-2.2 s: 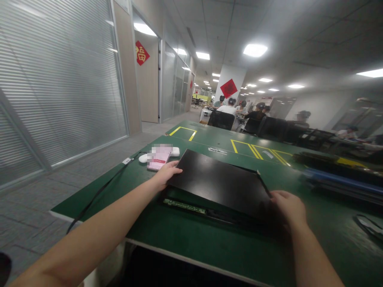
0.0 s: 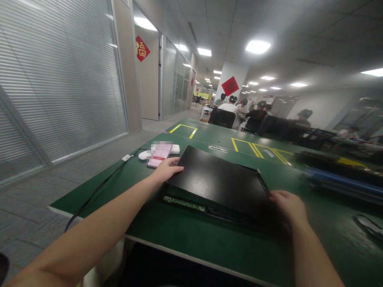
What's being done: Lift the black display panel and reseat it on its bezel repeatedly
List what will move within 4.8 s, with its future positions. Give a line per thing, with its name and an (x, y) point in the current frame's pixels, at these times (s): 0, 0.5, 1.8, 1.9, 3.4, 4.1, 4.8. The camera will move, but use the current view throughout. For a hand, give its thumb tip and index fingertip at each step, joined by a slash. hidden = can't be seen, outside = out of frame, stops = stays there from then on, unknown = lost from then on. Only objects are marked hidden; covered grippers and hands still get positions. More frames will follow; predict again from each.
left hand: (186, 169)/(187, 161) (178, 168)/(183, 167) (180, 175)/(179, 173) (181, 176)/(180, 171) (177, 198)/(193, 185) (177, 197)/(193, 184) (177, 199)/(191, 182)
right hand: (274, 195)/(271, 195) (274, 195)/(271, 195) (274, 195)/(270, 195) (274, 195)/(270, 195) (259, 197)/(254, 190) (259, 197)/(255, 190) (264, 194)/(260, 189)

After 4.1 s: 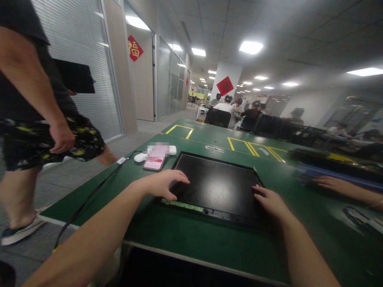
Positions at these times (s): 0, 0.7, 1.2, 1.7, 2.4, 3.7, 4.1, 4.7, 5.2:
left hand: (175, 198)/(191, 185) (175, 200)/(188, 183) (175, 199)/(190, 184) (177, 199)/(188, 183) (170, 176)/(183, 175) (169, 177)/(181, 166) (176, 175)/(182, 162) (175, 169)/(176, 159) (181, 173)/(181, 164)
right hand: (256, 195)/(251, 187) (260, 191)/(256, 186) (267, 200)/(261, 191) (266, 199)/(261, 192) (268, 199)/(261, 192) (265, 198)/(260, 192) (266, 199)/(259, 192) stops

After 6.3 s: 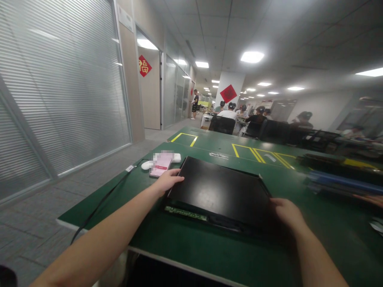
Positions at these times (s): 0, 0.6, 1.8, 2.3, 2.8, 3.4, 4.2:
black display panel: (221, 191) (219, 186) (247, 184) (293, 184) (306, 195) (302, 192) (293, 189)
left hand: (187, 180)/(187, 172) (188, 174)/(189, 166) (186, 174)/(186, 166) (183, 190)/(187, 183) stops

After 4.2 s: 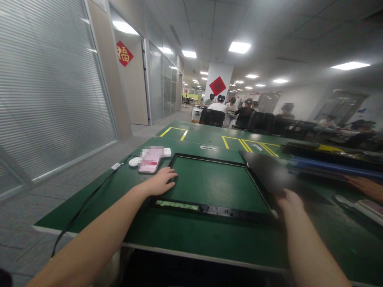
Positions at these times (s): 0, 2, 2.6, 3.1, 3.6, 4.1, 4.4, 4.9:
black display panel: (276, 175) (228, 169) (206, 169) (208, 173) (209, 175) stops
left hand: (175, 184)/(179, 177) (170, 159)/(172, 159) (166, 160)/(169, 153) (171, 165)/(174, 158) (174, 167)/(177, 159) (176, 169)/(178, 162) stops
right hand: (281, 189)/(283, 184) (276, 178)/(275, 178) (258, 182)/(253, 176) (261, 181)/(262, 174) (263, 182)/(264, 176) (263, 182)/(264, 176) (263, 183)/(263, 176) (261, 184)/(259, 178)

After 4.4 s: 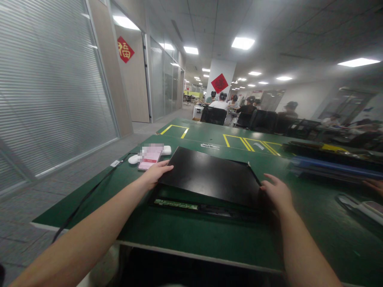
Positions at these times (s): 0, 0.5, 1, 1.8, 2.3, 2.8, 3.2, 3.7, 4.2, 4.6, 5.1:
left hand: (177, 168)/(178, 161) (177, 170)/(178, 163) (177, 171)/(178, 165) (176, 170)/(174, 164) (176, 168)/(174, 162) (174, 168)/(175, 163) (171, 171)/(174, 171) (169, 173)/(172, 174) (170, 174)/(170, 177) (172, 175)/(172, 175) (177, 194)/(185, 181)
right hand: (264, 183)/(264, 176) (262, 184)/(260, 178) (263, 185)/(261, 180) (262, 185)/(259, 183) (263, 186)/(260, 183) (264, 186)/(260, 183) (264, 186)/(260, 183) (264, 186)/(260, 183) (264, 187)/(260, 183) (264, 186)/(260, 184) (254, 185)/(249, 178)

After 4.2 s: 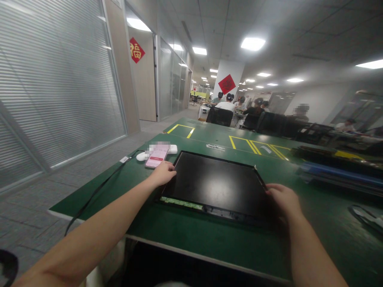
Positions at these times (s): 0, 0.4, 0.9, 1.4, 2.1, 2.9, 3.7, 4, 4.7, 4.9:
left hand: (176, 173)/(176, 175) (178, 174)/(177, 174) (182, 193)/(190, 181) (177, 198)/(189, 185) (174, 198)/(188, 183) (173, 196)/(191, 185) (174, 173)/(178, 171) (171, 173)/(178, 173) (169, 173)/(179, 169) (170, 172)/(177, 169)
right hand: (271, 192)/(266, 188) (271, 191)/(266, 189) (261, 189)/(256, 182) (257, 192)/(251, 188) (257, 192)/(251, 188) (258, 191)/(252, 188) (266, 191)/(263, 189) (268, 191)/(263, 191) stops

